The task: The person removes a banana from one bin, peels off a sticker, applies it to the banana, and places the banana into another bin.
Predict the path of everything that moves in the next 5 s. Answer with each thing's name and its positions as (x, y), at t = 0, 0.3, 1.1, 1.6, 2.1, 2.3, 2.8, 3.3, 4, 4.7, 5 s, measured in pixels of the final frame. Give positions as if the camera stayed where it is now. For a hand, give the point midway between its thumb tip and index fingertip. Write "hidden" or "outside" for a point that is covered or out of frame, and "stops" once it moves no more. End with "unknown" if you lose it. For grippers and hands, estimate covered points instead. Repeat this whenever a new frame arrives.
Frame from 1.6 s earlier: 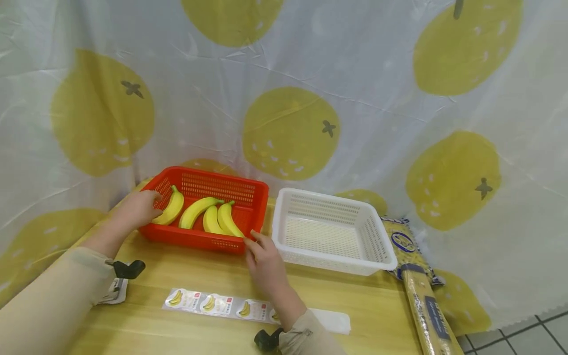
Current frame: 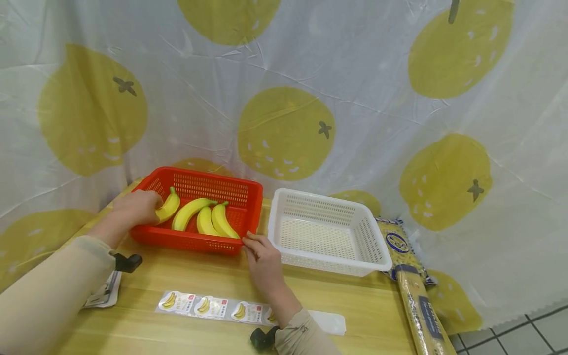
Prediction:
yellow banana: (169, 208) (164, 207) (207, 226) (240, 283) stops
long sticker backing strip: (250, 313) (250, 313) (250, 313) (250, 313) (264, 324) (270, 321) (274, 324) (272, 322) (290, 320) (296, 320) (296, 320)
banana label sticker: (176, 302) (176, 302) (176, 302) (176, 302) (188, 323) (197, 317) (198, 320) (204, 319) (235, 296) (246, 302) (244, 303)
left hand: (149, 217) (150, 211) (183, 234) (211, 283) (218, 288) (218, 283) (210, 287) (191, 320) (230, 291) (237, 307) (237, 308)
right hand: (236, 243) (235, 243) (241, 251) (274, 287) (284, 322) (290, 323) (292, 323) (288, 316) (238, 315) (240, 307) (236, 309)

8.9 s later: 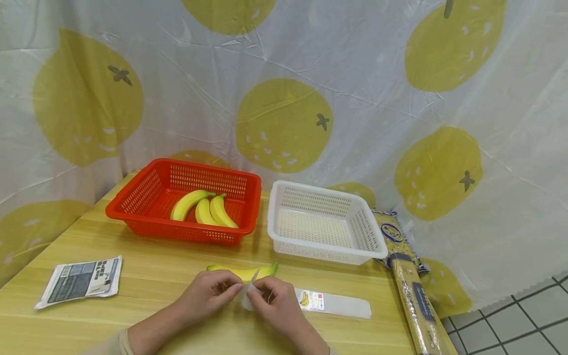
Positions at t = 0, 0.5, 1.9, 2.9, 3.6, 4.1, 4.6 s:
long sticker backing strip: (299, 299) (299, 298) (300, 293) (296, 285) stops

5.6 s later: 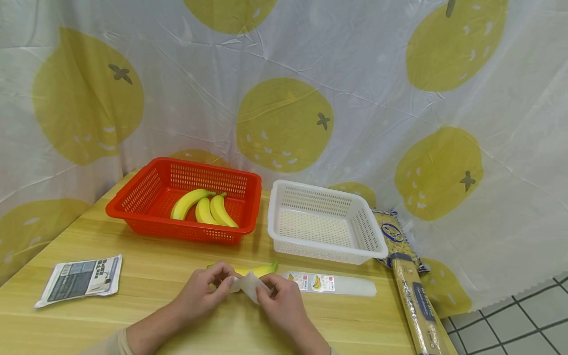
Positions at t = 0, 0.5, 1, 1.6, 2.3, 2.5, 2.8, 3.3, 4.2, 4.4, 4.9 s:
yellow banana: (243, 272) (243, 272) (243, 272) (243, 272) (243, 272) (244, 284) stops
long sticker backing strip: (297, 282) (300, 290) (299, 295) stops
left hand: (226, 282) (226, 277) (227, 282) (234, 271) (233, 275) (234, 274) (235, 277) (231, 272) (232, 281) stops
right hand: (250, 289) (245, 300) (247, 285) (251, 272) (248, 274) (246, 276) (245, 276) (246, 277) (244, 284) stops

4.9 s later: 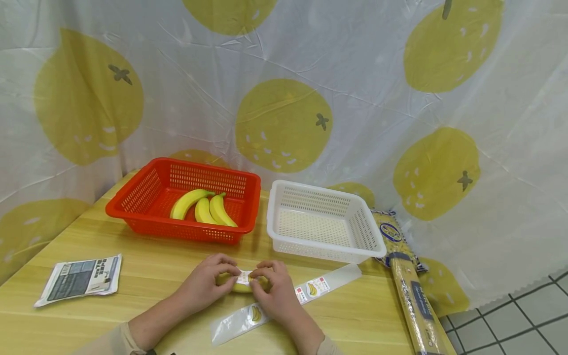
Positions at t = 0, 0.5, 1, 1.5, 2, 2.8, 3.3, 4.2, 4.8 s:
yellow banana: (241, 284) (242, 286) (242, 283) (249, 282) (276, 279) (313, 241) (308, 215) (299, 218) (299, 216)
banana label sticker: (245, 277) (245, 280) (246, 280) (254, 280) (282, 276) (323, 241) (312, 212) (302, 215) (302, 213)
left hand: (231, 279) (235, 279) (235, 280) (241, 275) (272, 237) stops
right hand: (244, 283) (240, 280) (243, 282) (253, 283) (281, 281) (317, 248) (308, 214) (300, 220) (301, 215)

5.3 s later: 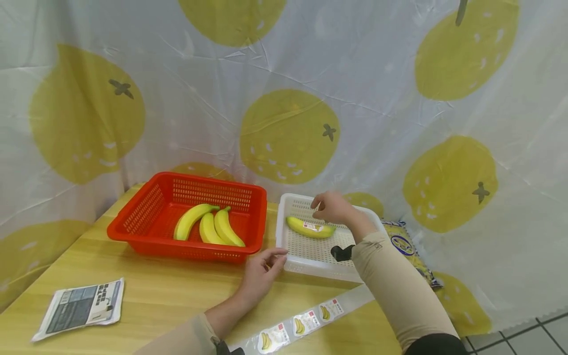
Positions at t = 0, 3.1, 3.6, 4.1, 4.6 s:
yellow banana: (191, 215) (200, 212) (200, 211) (199, 206) (199, 201)
left hand: (283, 258) (177, 238) (177, 228) (177, 216) (175, 209)
right hand: (306, 214) (248, 252) stops

